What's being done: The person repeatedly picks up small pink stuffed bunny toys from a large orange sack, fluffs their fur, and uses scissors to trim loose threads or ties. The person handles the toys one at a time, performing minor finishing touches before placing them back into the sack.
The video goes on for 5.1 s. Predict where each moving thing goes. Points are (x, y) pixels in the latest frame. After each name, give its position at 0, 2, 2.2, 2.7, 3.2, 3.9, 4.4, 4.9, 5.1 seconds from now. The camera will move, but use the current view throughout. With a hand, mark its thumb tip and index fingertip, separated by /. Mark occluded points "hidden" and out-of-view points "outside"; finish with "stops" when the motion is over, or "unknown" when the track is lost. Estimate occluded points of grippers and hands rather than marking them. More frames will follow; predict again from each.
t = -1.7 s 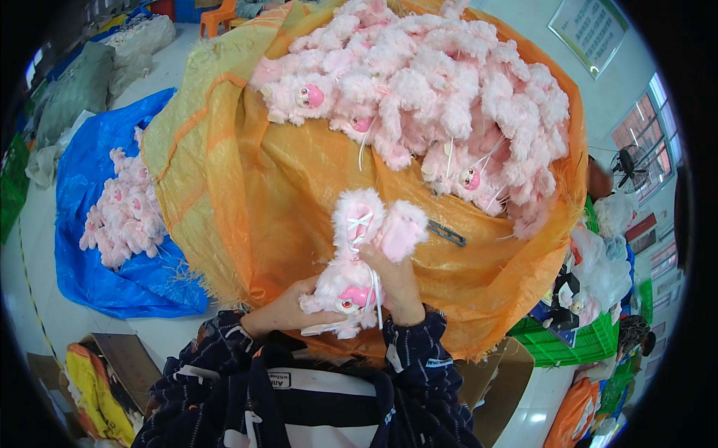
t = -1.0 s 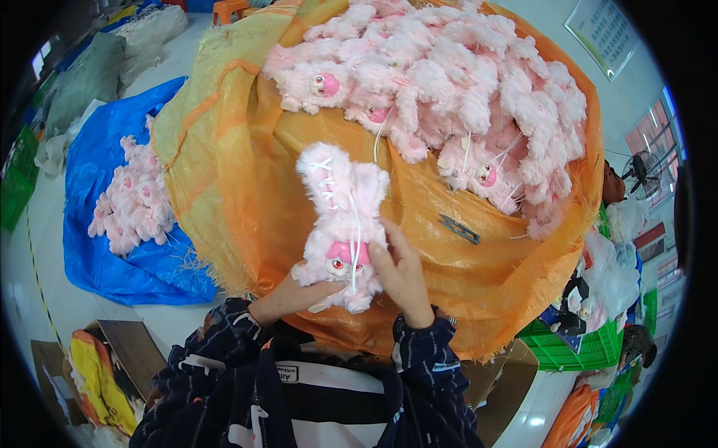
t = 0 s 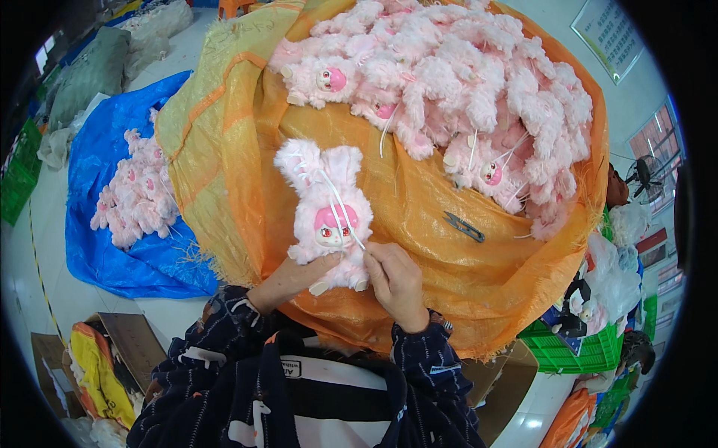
pink plush bunny: (488, 171) (428, 167) (327, 214) (318, 209) (316, 205) (363, 241) (109, 103) hidden hidden
pink plush bunny: (484, 88) (484, 88) (484, 88) (484, 88) (484, 88) (484, 88) (484, 88) (446, 127) (344, 232)
pink plush bunny: (421, 100) (421, 100) (421, 100) (421, 100) (421, 100) (421, 100) (421, 100) (395, 112) (382, 155)
left hand: (337, 257)/(346, 240) (291, 219)/(307, 221) (289, 221)/(322, 218) (318, 244)/(330, 232) (332, 256)/(331, 231) (342, 293)/(347, 262) (143, 178)/(162, 151) (328, 255)/(324, 221) (332, 245)/(321, 201)
right hand: (366, 261)/(368, 247) (405, 204)/(412, 190) (343, 286)/(338, 265) (352, 280)/(349, 267) (350, 267)/(362, 266) (382, 235)/(384, 215) (486, 134)/(482, 134) (447, 155)/(439, 144) (384, 253)/(371, 218)

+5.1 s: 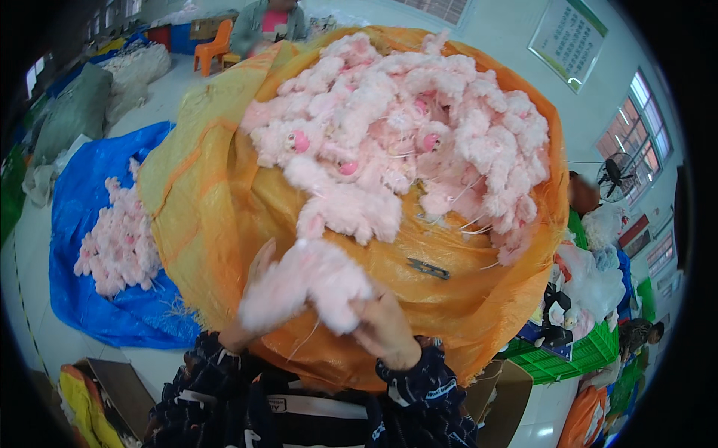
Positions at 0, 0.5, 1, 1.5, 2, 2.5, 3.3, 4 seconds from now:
pink plush bunny: (309, 286) (304, 304) (316, 312) (330, 302) (317, 287) (277, 267) (255, 255) (269, 258)
left hand: (303, 296)/(289, 258) (317, 343)/(315, 297) (317, 350)/(325, 313) (323, 343)/(330, 319) (322, 335)/(324, 312) (296, 305)/(302, 288) (277, 308)/(282, 284) (291, 314)/(288, 289)
right hand: (346, 300)/(333, 270) (338, 292)/(348, 255) (342, 277)/(334, 271) (387, 262)/(366, 257) (311, 315)/(321, 274) (332, 307)/(332, 286) (314, 340)/(299, 322) (314, 313)/(325, 308)

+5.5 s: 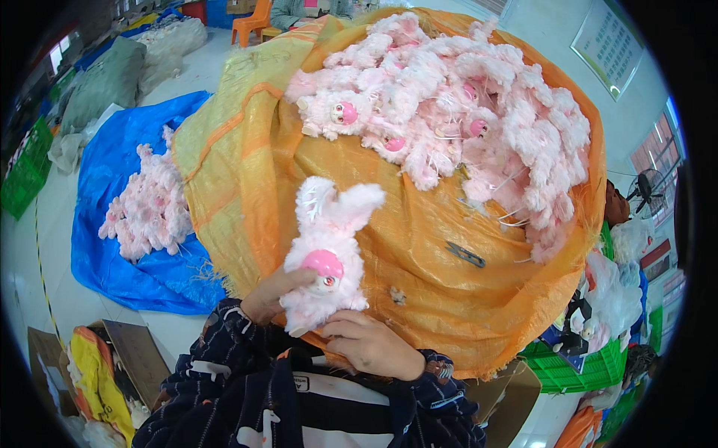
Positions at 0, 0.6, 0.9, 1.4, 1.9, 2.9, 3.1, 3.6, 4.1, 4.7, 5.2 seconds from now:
pink plush bunny: (325, 260) (351, 303) (361, 307) (379, 288) (355, 301) (331, 239) (323, 237) (332, 242) (327, 238) (324, 234) (322, 226)
left hand: (318, 277)/(332, 259) (348, 301)/(357, 285) (353, 301)/(361, 282) (359, 338)/(369, 311) (343, 338)/(358, 309) (339, 284)/(342, 265) (332, 278)/(338, 262) (331, 289)/(334, 270) (329, 282)/(331, 261) (330, 280)/(331, 260) (332, 269)/(334, 254)
right hand: (341, 353)/(340, 346) (376, 283)/(372, 276) (400, 273)/(384, 274) (416, 259)/(401, 249) (355, 316)/(351, 287) (375, 284)/(371, 269) (355, 312)/(349, 291) (346, 301)/(354, 298) (344, 302)/(346, 289) (349, 289)/(358, 292) (331, 312)/(327, 292)

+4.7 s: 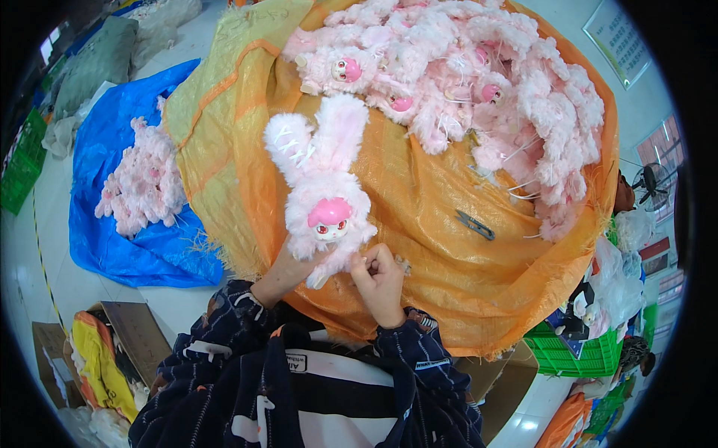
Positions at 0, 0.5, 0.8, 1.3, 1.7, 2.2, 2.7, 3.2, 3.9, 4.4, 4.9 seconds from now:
pink plush bunny: (325, 199) (323, 190) (319, 186) (118, 103) hidden hidden hidden hidden hidden hidden hidden
pink plush bunny: (402, 102) (402, 102) (402, 102) (402, 102) (402, 102) (402, 102) (405, 112) (378, 221) (346, 267) (369, 269) (371, 276)
left hand: (331, 249)/(332, 227) (333, 237)/(335, 221) (332, 239)/(332, 221) (159, 137)/(168, 121) (265, 197)/(274, 190) (326, 241)/(333, 229) (336, 261)/(342, 247) (334, 246)/(338, 205) (346, 259)/(358, 256) (360, 303)/(371, 252) (364, 296)/(369, 265)
right hand: (351, 259)/(361, 262) (333, 284)/(327, 263) (324, 275)/(338, 268) (402, 154)/(406, 150) (415, 135)/(429, 122) (423, 148)/(425, 141) (411, 160)/(419, 161) (381, 272)/(373, 252) (361, 261)/(368, 237) (397, 241)/(383, 237) (408, 244)/(387, 244)

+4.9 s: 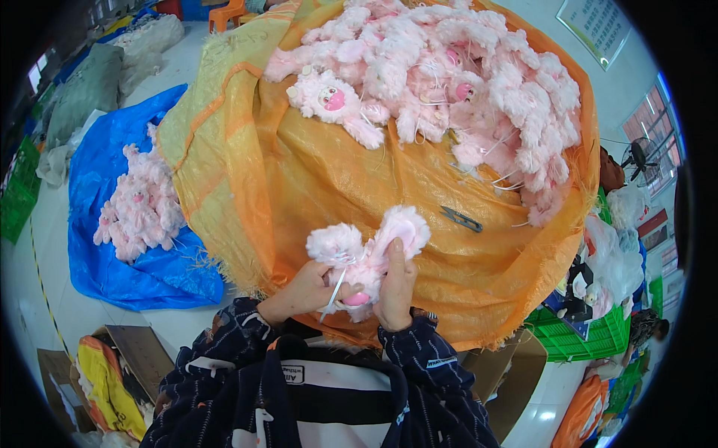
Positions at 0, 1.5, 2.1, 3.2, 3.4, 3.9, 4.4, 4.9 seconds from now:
pink plush bunny: (362, 272) (376, 268) (351, 237) (311, 208) (308, 209) (315, 208) (124, 185) hidden
pink plush bunny: (333, 102) (333, 102) (333, 102) (333, 102) (333, 102) (333, 102) (333, 102) (333, 192)
left hand: (359, 294)/(362, 265) (355, 309)/(359, 282) (345, 283)/(348, 255) (327, 256)/(333, 239) (319, 250)/(329, 239) (327, 254)/(326, 232) (236, 204)/(254, 187) (335, 244)/(308, 191)
right hand: (397, 241)/(377, 243) (428, 243)/(415, 227) (368, 264)/(379, 221) (359, 271)/(354, 253) (345, 290)/(334, 273) (347, 264)/(355, 261) (367, 145)/(372, 135) (349, 226)/(338, 216)

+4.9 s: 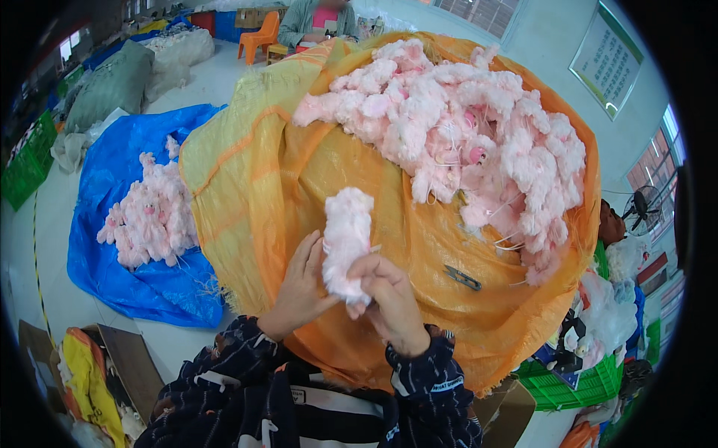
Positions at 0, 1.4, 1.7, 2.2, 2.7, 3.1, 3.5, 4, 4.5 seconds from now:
pink plush bunny: (349, 246) (378, 315) (383, 314) (382, 319) (378, 311) (354, 274) (348, 267) (326, 258) (330, 269)
left hand: (342, 292)/(323, 241) (354, 357)/(366, 324) (356, 351)/(369, 325) (351, 349)/(362, 316) (353, 349)/(363, 315) (344, 321)/(346, 285) (344, 310)/(349, 296) (335, 305)/(344, 299) (345, 314)/(336, 271)
right hand: (362, 281)/(353, 271) (424, 277)/(409, 268) (444, 275)/(418, 264) (395, 299)/(401, 290) (422, 287)/(416, 276) (376, 313)/(376, 310) (373, 307)/(372, 305) (353, 327)/(354, 306) (358, 310)/(356, 314)

